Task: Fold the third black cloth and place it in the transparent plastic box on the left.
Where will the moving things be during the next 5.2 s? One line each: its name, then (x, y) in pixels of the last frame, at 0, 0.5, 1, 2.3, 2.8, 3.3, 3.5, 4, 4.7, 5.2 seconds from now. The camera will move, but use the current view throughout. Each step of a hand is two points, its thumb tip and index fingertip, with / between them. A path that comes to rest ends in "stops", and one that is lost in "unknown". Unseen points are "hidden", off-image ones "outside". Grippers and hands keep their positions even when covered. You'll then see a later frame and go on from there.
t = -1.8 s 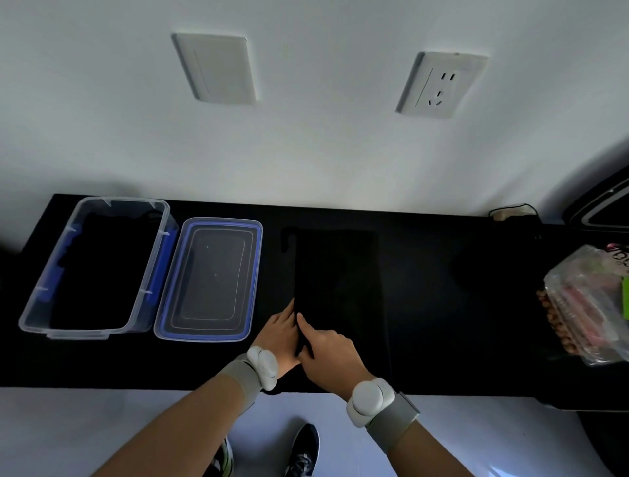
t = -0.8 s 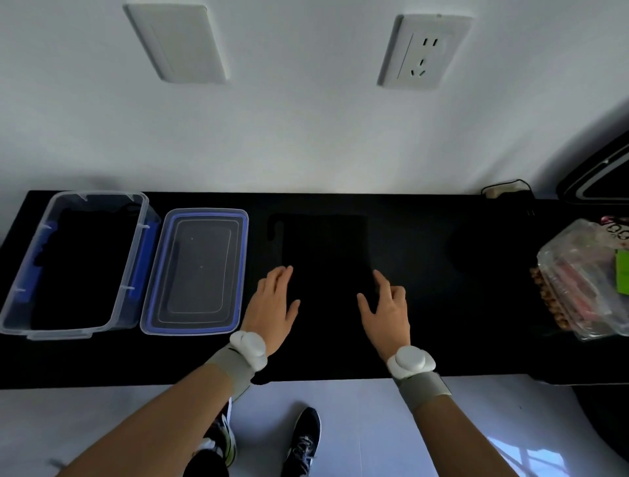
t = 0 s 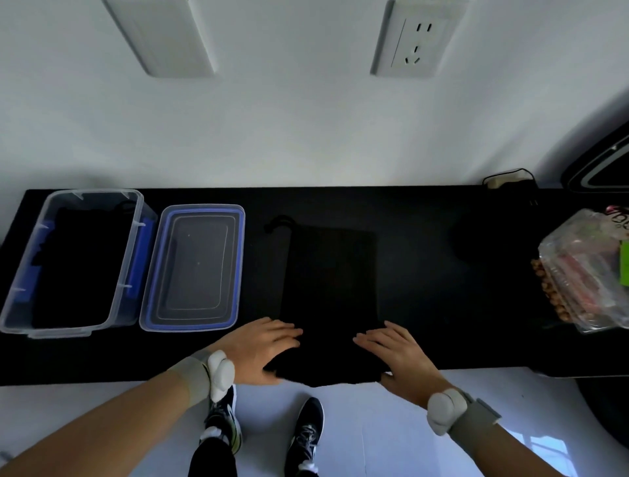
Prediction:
black drawstring cloth bag: (330, 305) (339, 284) (342, 280) (340, 280) (339, 281) (339, 284) (335, 280) (303, 248) (111, 202) (32, 264)
left hand: (283, 378)/(298, 345) (311, 337)/(305, 297) (311, 280)/(305, 259) (321, 287)/(320, 258) (328, 291)/(322, 265) (324, 292)/(323, 266) (318, 280)/(323, 261) (263, 213)/(263, 193) (60, 193)/(67, 173) outside
right hand: (368, 366)/(355, 339) (379, 298)/(379, 306) (381, 274)/(378, 287) (374, 270)/(378, 272) (368, 277)/(385, 245) (334, 322)/(339, 287) (339, 316)/(335, 288) (345, 236)/(345, 246) (121, 161)/(173, 142) (57, 259)/(100, 217)

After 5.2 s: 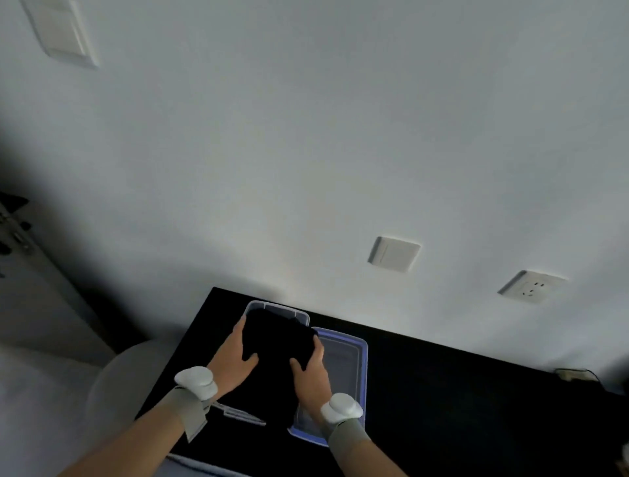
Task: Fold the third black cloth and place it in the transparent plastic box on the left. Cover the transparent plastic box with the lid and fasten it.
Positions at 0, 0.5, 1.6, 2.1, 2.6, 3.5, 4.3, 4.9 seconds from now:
black drawstring cloth bag: (273, 359) (255, 352) (263, 363) (261, 364) (261, 364) (264, 365) (264, 366) (257, 361)
clear lid with blue rim: (336, 382) (336, 382) (336, 382) (336, 382) (336, 382) (340, 383) (333, 335) (290, 340)
left hand: (258, 353)/(244, 312) (248, 377)/(250, 315) (268, 352)/(267, 311) (251, 374)/(265, 317) (249, 364)/(265, 318) (250, 357)/(262, 322) (252, 374)/(261, 323) (250, 308)/(258, 311)
right hand: (292, 360)/(314, 335) (262, 372)/(265, 333) (265, 378)/(273, 349) (270, 359)/(272, 329) (270, 359)/(272, 329) (301, 382)/(314, 374) (341, 372)/(341, 347) (312, 329)/(333, 306)

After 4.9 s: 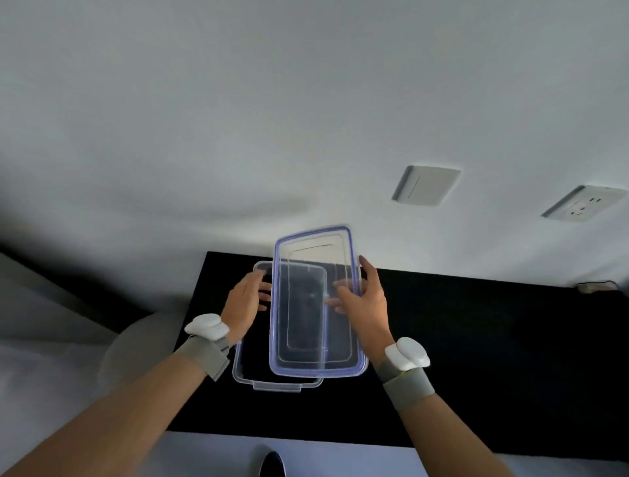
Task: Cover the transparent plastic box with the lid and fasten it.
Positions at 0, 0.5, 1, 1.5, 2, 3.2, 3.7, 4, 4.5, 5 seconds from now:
clear lid with blue rim: (316, 303) (283, 323) (283, 323) (283, 322) (282, 322) (283, 323) (283, 323) (283, 323) (297, 321) (332, 308)
transparent plastic box with blue latches: (281, 327) (281, 327) (281, 327) (282, 326) (281, 327) (283, 326) (283, 327) (283, 326) (297, 325) (332, 311)
left hand: (260, 273)/(268, 274) (258, 306)/(248, 294) (254, 308)/(243, 292) (255, 307)/(245, 288) (257, 306)/(253, 304) (256, 306)/(244, 280) (255, 305)/(244, 280) (256, 305)/(244, 280) (272, 307)/(271, 292) (320, 335)/(305, 312)
right hand: (340, 288)/(359, 257) (317, 306)/(333, 294) (318, 309)/(333, 297) (315, 307)/(330, 295) (315, 308)/(332, 294) (311, 309)/(326, 302) (316, 308)/(333, 296) (315, 308)/(334, 286) (319, 330)/(317, 302) (347, 326)/(358, 307)

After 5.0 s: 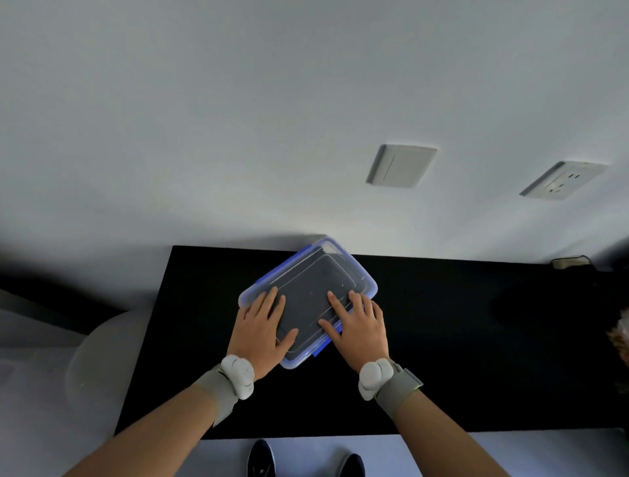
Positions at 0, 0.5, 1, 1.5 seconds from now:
clear lid with blue rim: (308, 300) (376, 293) (387, 285) (393, 278)
transparent plastic box with blue latches: (308, 304) (375, 297) (387, 289) (393, 282)
left hand: (294, 331)/(279, 306) (349, 311)/(351, 275) (386, 329)/(359, 278) (381, 322)/(374, 265)
right hand: (323, 320)/(334, 298) (373, 316)/(389, 275) (383, 301)/(399, 269) (394, 319)/(404, 269)

